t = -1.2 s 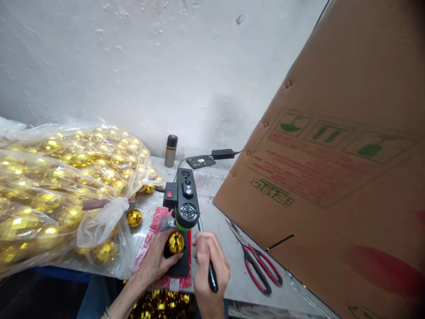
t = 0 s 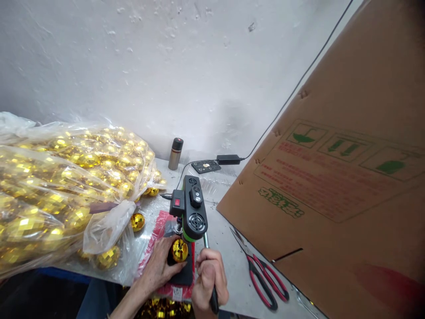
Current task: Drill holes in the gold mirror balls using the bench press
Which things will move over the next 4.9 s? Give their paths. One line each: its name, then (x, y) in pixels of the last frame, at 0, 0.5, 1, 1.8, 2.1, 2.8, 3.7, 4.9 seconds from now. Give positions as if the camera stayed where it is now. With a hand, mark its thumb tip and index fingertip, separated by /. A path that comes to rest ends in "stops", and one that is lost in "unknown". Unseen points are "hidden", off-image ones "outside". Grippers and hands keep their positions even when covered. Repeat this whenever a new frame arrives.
drill press lever with black grip: (212, 292) (213, 291) (203, 289) (218, 282) (218, 283) (224, 279) (213, 290) (212, 289)
gold mirror ball: (179, 251) (178, 251) (176, 258) (164, 302) hidden hidden hidden hidden
gold mirror ball: (137, 222) (137, 222) (137, 222) (137, 222) (145, 226) (173, 252) (180, 252) (179, 251)
left hand: (181, 262)/(180, 239) (180, 262)/(180, 239) (180, 259)/(179, 237) (151, 237)/(149, 222) (148, 224)/(147, 213) (174, 252)/(173, 234) (184, 257)/(180, 241) (181, 256)/(180, 240)
right hand: (207, 264)/(194, 273) (208, 263)/(194, 273) (202, 265)/(189, 272) (212, 251)/(199, 267) (212, 251)/(199, 266) (215, 246)/(203, 265) (209, 262)/(194, 274) (209, 262)/(195, 273)

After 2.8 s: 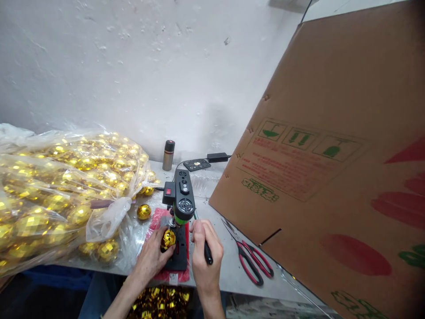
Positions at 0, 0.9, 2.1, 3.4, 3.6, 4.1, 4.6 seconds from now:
drill press lever with black grip: (207, 248) (201, 262) (201, 263) (204, 258) (203, 259) (205, 254) (206, 253)
gold mirror ball: (143, 212) (143, 212) (143, 212) (143, 212) (145, 200) (156, 215) (170, 234)
left hand: (171, 244)/(169, 228) (180, 248)/(176, 235) (178, 248)/(176, 234) (150, 216)/(148, 208) (151, 200)/(151, 200) unknown
right hand: (200, 224)/(190, 240) (197, 241)/(186, 252) (198, 242)/(187, 253) (198, 234)/(189, 250) (199, 234)/(188, 251) (199, 228)/(189, 244) (200, 228)/(188, 242)

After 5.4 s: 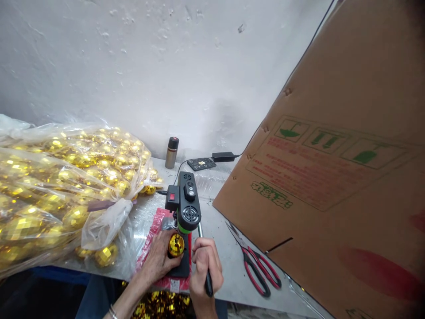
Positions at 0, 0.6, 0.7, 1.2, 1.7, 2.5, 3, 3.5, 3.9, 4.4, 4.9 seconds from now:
drill press lever with black grip: (207, 276) (206, 279) (206, 280) (206, 279) (206, 276) (214, 269) (210, 270) (207, 272) (208, 275) (207, 274) (215, 264)
gold mirror ball: (176, 245) (176, 245) (176, 246) (176, 245) (176, 244) (167, 271) hidden hidden hidden hidden hidden
gold mirror ball: hidden hidden hidden hidden hidden hidden hidden hidden (154, 225) (150, 224) (157, 235)
left hand: (178, 253)/(178, 238) (178, 253)/(178, 236) (178, 254)/(178, 236) (176, 255)/(179, 235) (177, 253)/(179, 234) (167, 289)/(168, 251) (156, 194)/(160, 186) (162, 190)/(158, 187) (158, 220)/(154, 225) (151, 228)/(153, 216) (158, 228)/(158, 231)
right hand: (203, 250)/(190, 262) (203, 252)/(189, 263) (202, 252)/(189, 264) (202, 252)/(190, 263) (201, 253)/(189, 264) (207, 236)/(194, 252) unknown

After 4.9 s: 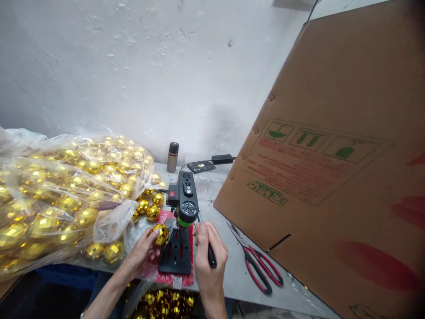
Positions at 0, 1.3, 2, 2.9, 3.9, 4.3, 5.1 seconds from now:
drill press lever with black grip: (210, 252) (205, 266) (206, 268) hidden (207, 263) (207, 262) (208, 258)
gold mirror ball: (160, 235) (178, 244) (179, 246) (181, 245) hidden hidden hidden
gold mirror ball: (153, 213) (153, 213) (153, 213) (153, 213) (155, 213) (155, 219) (173, 239)
left hand: (161, 227)/(161, 231) (182, 252)/(180, 239) (179, 256)/(180, 240) (182, 257)/(182, 240) (156, 220)/(158, 208) (160, 224)/(159, 210) (176, 248)/(174, 230)
right hand: (203, 226)/(195, 245) (200, 241)/(190, 253) (200, 248)/(190, 260) unknown

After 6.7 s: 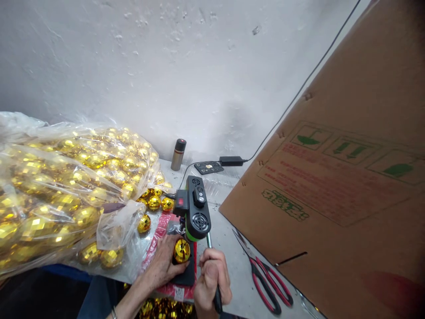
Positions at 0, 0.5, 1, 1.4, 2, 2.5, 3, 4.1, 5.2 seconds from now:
drill press lever with black grip: (216, 294) (216, 294) (213, 290) (201, 285) (220, 285) (223, 283) (225, 286) (217, 294) (216, 286)
gold mirror ball: (143, 223) (143, 223) (143, 223) (143, 223) (152, 228) (160, 233) (177, 249) (181, 251) (182, 250)
right hand: (210, 264)/(197, 272) (213, 260)/(199, 275) (210, 265)/(197, 276) (203, 270)/(191, 275) (213, 253)/(200, 266) (216, 250)/(202, 265) (216, 251)/(204, 267) (210, 263)/(195, 271) (210, 262)/(197, 278)

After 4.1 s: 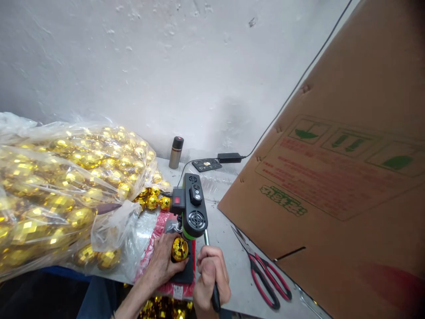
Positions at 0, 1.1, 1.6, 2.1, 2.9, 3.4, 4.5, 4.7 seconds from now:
drill press lever with black grip: (214, 292) (214, 283) (216, 282) (220, 281) (224, 281) (224, 283) (214, 290) (214, 291)
gold mirror ball: (165, 203) (165, 203) (165, 203) (165, 203) (161, 233) (174, 245) (180, 249) (180, 249)
left hand: (182, 257)/(181, 241) (182, 258)/(183, 240) (181, 260)/(183, 239) (164, 218)/(166, 207) (161, 226)/(161, 222) (175, 252)/(173, 234) (182, 256)/(180, 238) (182, 257)/(180, 238)

